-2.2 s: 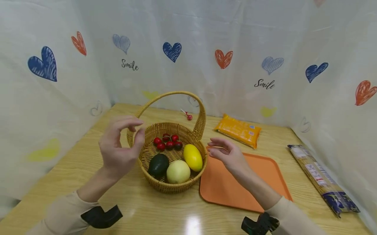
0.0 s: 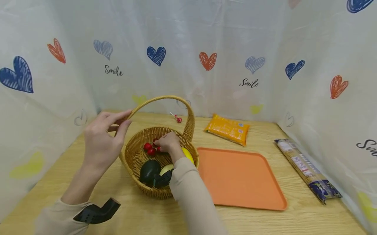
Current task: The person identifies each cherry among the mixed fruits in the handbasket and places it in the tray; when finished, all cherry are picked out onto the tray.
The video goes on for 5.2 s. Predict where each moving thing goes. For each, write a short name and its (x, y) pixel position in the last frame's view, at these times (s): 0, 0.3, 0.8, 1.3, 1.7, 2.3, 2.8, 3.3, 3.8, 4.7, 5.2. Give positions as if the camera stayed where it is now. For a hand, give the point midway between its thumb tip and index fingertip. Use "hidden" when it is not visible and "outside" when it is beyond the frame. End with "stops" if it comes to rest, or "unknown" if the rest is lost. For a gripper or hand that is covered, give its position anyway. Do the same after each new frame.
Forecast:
red cherry: (151, 152) (151, 152) (148, 158) (151, 149) (156, 150) (185, 142) (216, 146) (212, 152) (209, 156) stops
right hand: (153, 147) (149, 147) (143, 159) (148, 150) (153, 151) (182, 143) (214, 147) (211, 151) (208, 155) (213, 140) (186, 143)

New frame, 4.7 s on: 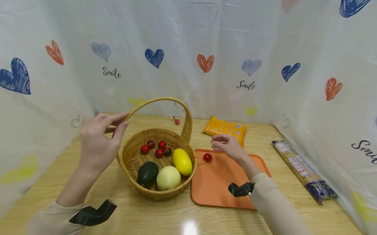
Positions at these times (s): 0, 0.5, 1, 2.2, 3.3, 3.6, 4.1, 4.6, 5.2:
red cherry: (144, 149) (144, 149) (144, 149) (144, 149) (138, 155) (135, 159) (143, 147) (152, 151) (186, 144)
right hand: (210, 142) (183, 144) (165, 146) (140, 142) (135, 156) (131, 162) (139, 149) (149, 152) (182, 144)

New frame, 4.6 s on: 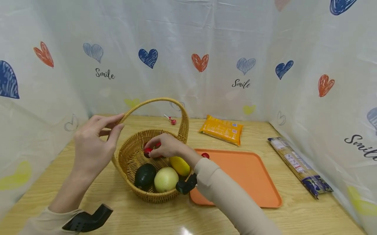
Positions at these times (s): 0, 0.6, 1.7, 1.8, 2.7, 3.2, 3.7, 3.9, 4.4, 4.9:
red cherry: (148, 152) (182, 144) (228, 153) (227, 156) (224, 159) stops
right hand: (144, 153) (179, 145) (226, 154) (225, 156) (225, 157) (223, 145) (198, 142) (189, 143) (166, 151) (153, 147)

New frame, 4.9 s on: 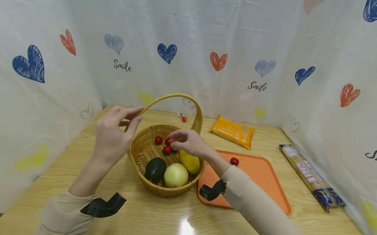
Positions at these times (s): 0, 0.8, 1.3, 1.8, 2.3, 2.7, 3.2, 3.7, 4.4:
red cherry: (158, 140) (158, 140) (158, 140) (158, 140) (157, 140) (161, 135) (173, 138) (200, 142) (250, 148)
right hand: (166, 142) (151, 134) (156, 134) (151, 133) (152, 141) (156, 135) (168, 138) (197, 143) (248, 149)

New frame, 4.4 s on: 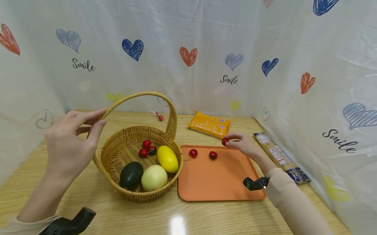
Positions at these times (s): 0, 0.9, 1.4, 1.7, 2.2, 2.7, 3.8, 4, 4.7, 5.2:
red cherry: (225, 141) (237, 155) stops
right hand: (224, 142) (235, 155) (236, 156) (236, 151) (215, 140) (188, 139) (136, 145) (131, 144) (138, 139) (137, 140)

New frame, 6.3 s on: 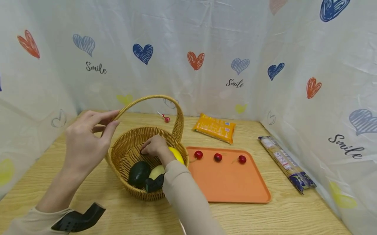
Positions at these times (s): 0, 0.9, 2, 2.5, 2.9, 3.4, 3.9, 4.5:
red cherry: (143, 151) (154, 144) (202, 165) (201, 177) (201, 176) (202, 180) (202, 180) hidden
right hand: (137, 151) (150, 144) (199, 166) (198, 178) (198, 178) (198, 150) (171, 145) (151, 141)

